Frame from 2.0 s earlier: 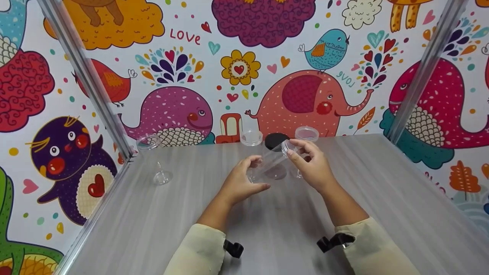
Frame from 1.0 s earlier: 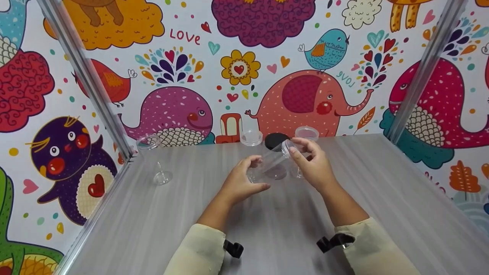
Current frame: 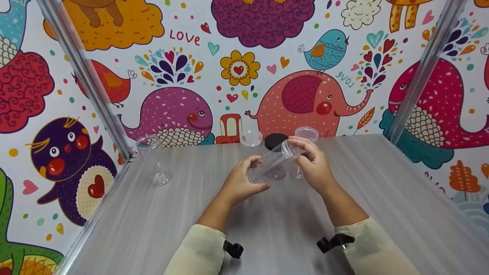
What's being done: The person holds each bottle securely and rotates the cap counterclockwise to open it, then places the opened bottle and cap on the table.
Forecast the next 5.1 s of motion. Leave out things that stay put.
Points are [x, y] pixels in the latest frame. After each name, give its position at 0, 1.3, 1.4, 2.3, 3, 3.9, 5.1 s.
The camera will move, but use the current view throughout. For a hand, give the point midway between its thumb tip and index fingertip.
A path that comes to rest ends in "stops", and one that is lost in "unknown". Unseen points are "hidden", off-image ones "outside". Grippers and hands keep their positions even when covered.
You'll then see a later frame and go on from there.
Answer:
clear plastic bottle: [269, 163] [269, 163] [269, 163] [260, 156] [218, 142] [181, 158] [180, 157]
clear screw cap: [290, 150] [289, 150] [290, 150] [295, 144] [332, 132] [341, 155] [339, 163]
left hand: [266, 175] [266, 175] [266, 175] [255, 165] [218, 153] [186, 168] [177, 171]
right hand: [291, 152] [290, 152] [290, 150] [295, 146] [329, 131] [344, 153] [344, 168]

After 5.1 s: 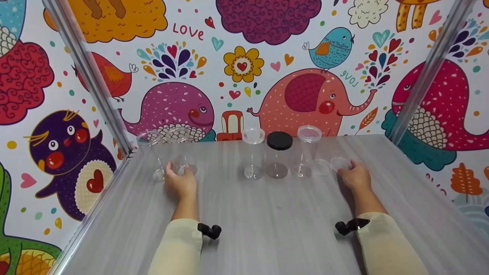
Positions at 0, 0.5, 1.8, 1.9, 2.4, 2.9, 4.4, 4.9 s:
clear plastic bottle: [254, 157] [254, 157] [257, 156] [257, 156] [260, 156] [263, 156] [287, 157] [291, 159]
translucent white screw cap: [254, 135] [254, 135] [253, 135] [253, 135] [256, 135] [261, 134] [293, 139] [304, 144]
left hand: [178, 168] [185, 161] [251, 164] [251, 164] [255, 165] [257, 164] [278, 167] [282, 171]
right hand: [345, 168] [347, 166] [349, 162] [349, 162] [349, 161] [351, 158] [304, 141] [300, 146]

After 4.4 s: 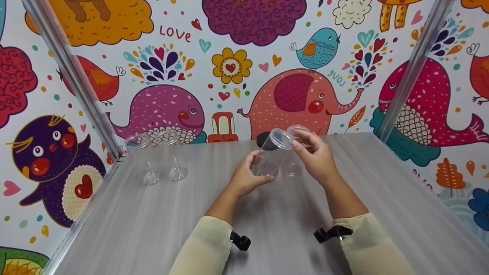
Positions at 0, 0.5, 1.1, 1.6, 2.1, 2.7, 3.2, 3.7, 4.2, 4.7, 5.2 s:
translucent white screw cap: [281, 139] [291, 144] stops

